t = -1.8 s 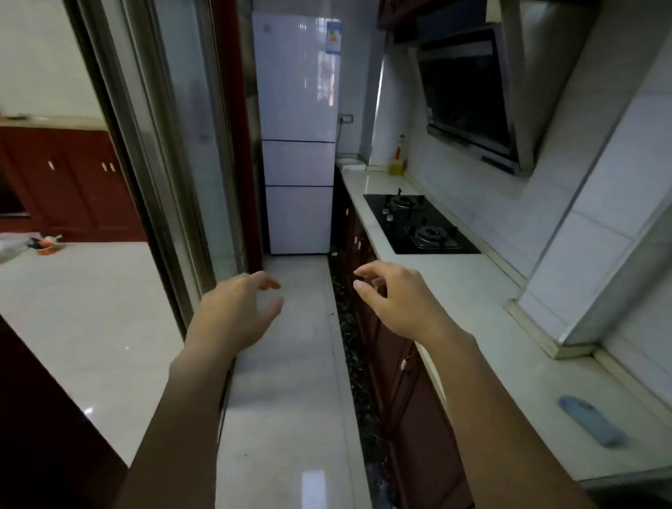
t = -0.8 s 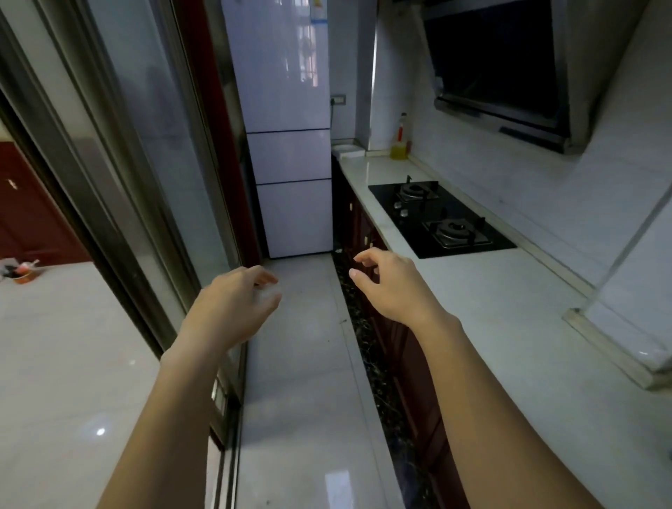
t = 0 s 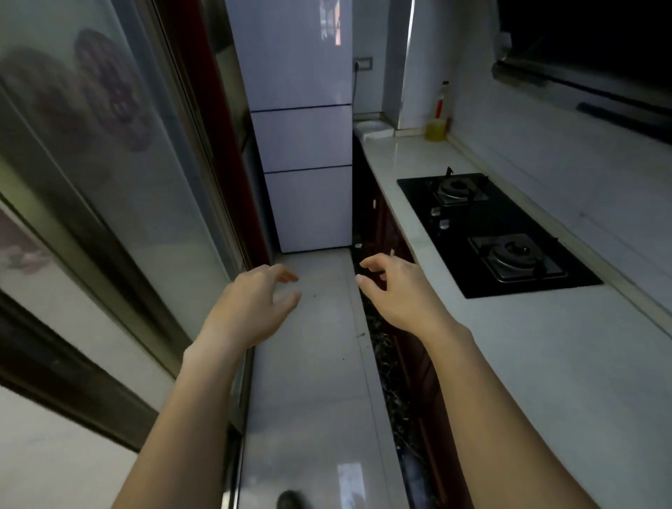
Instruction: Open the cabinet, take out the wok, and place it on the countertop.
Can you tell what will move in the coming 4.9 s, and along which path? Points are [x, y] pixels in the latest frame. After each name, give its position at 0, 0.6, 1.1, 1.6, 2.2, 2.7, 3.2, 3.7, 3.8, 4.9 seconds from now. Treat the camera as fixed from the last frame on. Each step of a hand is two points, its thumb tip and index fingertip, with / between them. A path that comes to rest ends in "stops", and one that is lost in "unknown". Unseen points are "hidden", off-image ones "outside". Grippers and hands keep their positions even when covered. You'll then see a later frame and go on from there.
red-brown wooden cabinet door with vent holes: [384, 249] [384, 249] [384, 249] [384, 249] [384, 249] [384, 249] [387, 251] [367, 246] [363, 244] [345, 236]
left hand: [298, 290]/[296, 278] [284, 199]/[286, 195] [314, 162]/[316, 163] [354, 174]/[355, 175] [381, 224]/[386, 221] [398, 251]/[398, 248] [390, 249]/[391, 252] [353, 240]/[353, 245] [347, 238]/[349, 243] [323, 227]/[328, 221]
right hand: [359, 275]/[363, 260] [323, 189]/[330, 183] [350, 158]/[354, 155] [380, 172]/[386, 173] [390, 237]/[400, 240] [399, 254]/[405, 258] [398, 256]/[401, 257] [397, 254]/[403, 257] [397, 254]/[404, 256] [325, 233]/[333, 221]

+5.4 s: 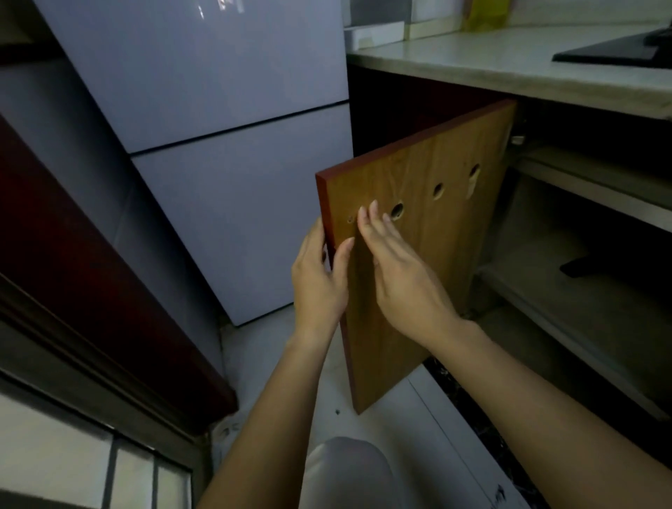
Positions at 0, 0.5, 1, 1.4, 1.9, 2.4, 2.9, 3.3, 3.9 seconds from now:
red-brown wooden cabinet door with vent holes: [418, 252] [398, 237] [389, 234] [389, 234] [382, 235] stops
black wok with long handle: [625, 254] [625, 254] [625, 254] [625, 254] [625, 254] outside [665, 270] [650, 279] [635, 288]
left hand: [351, 237]/[338, 211] [316, 205]/[314, 196] [312, 196]/[309, 186] [319, 207]/[292, 197] [523, 261]/[512, 273] [587, 277]/[570, 271] [578, 319]/[557, 316] [570, 356]/[557, 346] [559, 372]/[563, 390]
right hand: [372, 258]/[365, 205] [385, 242]/[369, 192] [379, 235]/[363, 188] [376, 232]/[369, 194] [587, 273]/[567, 295] [599, 289]/[590, 294] [595, 301]/[580, 308] [574, 322]/[556, 324] [554, 332]/[542, 345]

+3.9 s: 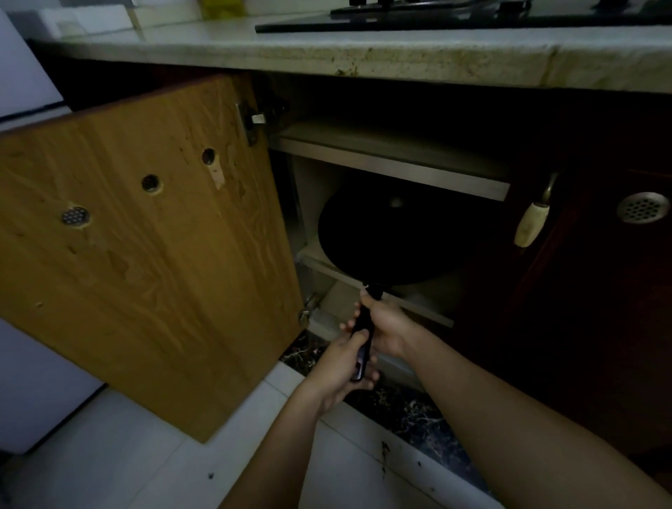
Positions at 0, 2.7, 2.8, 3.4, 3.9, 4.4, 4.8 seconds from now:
black wok with long handle: [397, 231] [136, 14] outside hidden hidden hidden hidden

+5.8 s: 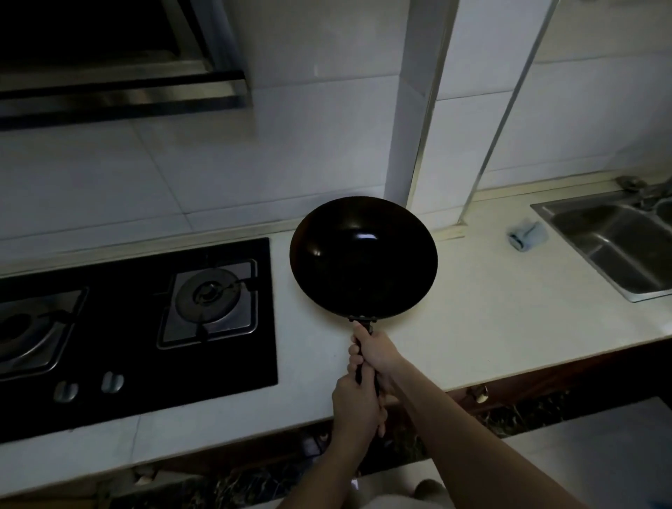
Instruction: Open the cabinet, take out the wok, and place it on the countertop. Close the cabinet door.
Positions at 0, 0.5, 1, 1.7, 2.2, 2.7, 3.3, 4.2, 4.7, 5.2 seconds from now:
black wok with long handle: [363, 258] [361, 259] [362, 262] [362, 267] [361, 270] [360, 271] [360, 271] [338, 274] stops
left hand: [366, 360]/[380, 398] [372, 351]/[389, 380] [374, 350]/[392, 380] [375, 354]/[394, 382] [375, 357]/[392, 384] [377, 358]/[397, 386] [368, 363]/[365, 363] outside outside outside
right hand: [353, 325]/[354, 344] [357, 319]/[360, 334] [359, 322]/[362, 336] [360, 326]/[361, 340] [359, 329]/[362, 343] [361, 330]/[362, 345] [371, 325]/[368, 350] [228, 455]/[237, 450] outside outside

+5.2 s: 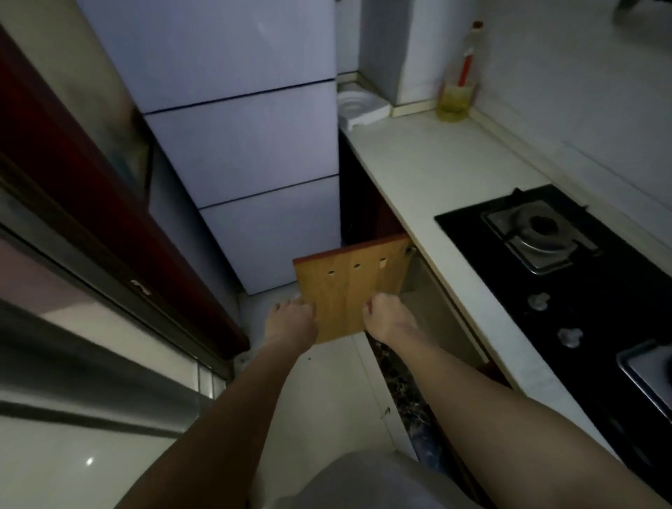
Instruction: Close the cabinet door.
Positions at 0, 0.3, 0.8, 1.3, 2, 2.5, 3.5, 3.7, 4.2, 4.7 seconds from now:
red-brown wooden cabinet door with vent holes: [350, 289] [350, 289] [350, 289] [360, 277] [373, 290] [403, 298] [425, 302] [428, 300] [432, 296] [436, 291]
left hand: [311, 317]/[309, 313] [301, 301]/[300, 294] [295, 241]/[292, 238] [306, 255]/[309, 259] [328, 299]/[324, 299] [377, 320]/[392, 300] [418, 331]/[444, 302] [425, 338]/[445, 304] [436, 343]/[453, 314] [439, 335]/[456, 315]
right hand: [367, 304]/[369, 315] [356, 283]/[358, 295] [339, 259]/[341, 259] [325, 254]/[329, 249] [341, 290]/[347, 281] [392, 332]/[405, 302] [427, 352]/[465, 356] [433, 344]/[470, 360] [451, 352]/[485, 360] [453, 355]/[489, 359]

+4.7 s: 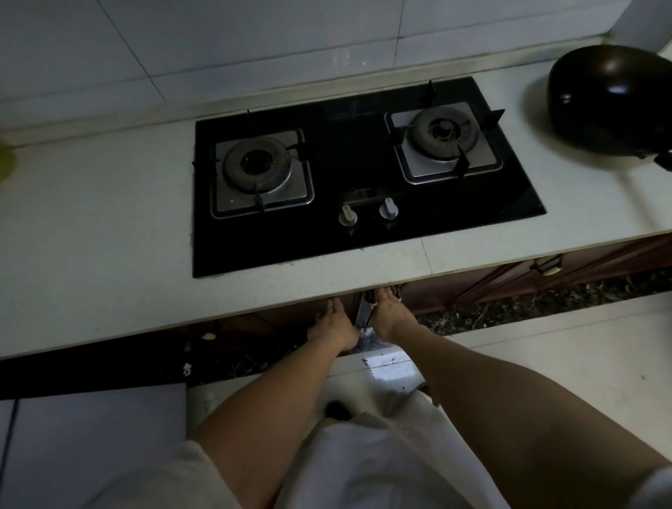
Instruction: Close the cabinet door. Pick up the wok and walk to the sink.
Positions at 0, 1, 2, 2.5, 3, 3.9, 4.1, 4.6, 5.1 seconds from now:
red-brown wooden cabinet door with vent holes: [307, 317] [317, 334] hidden hidden hidden hidden hidden hidden hidden
black wok with long handle: [614, 101] [614, 101] [614, 101] [607, 107] [607, 109] [616, 111] [645, 106] outside outside
left hand: [356, 328]/[332, 297] [507, 257]/[480, 262] outside/[658, 168] outside outside outside outside outside outside
right hand: [378, 319]/[385, 283] [548, 251]/[542, 269] outside outside outside outside outside outside outside

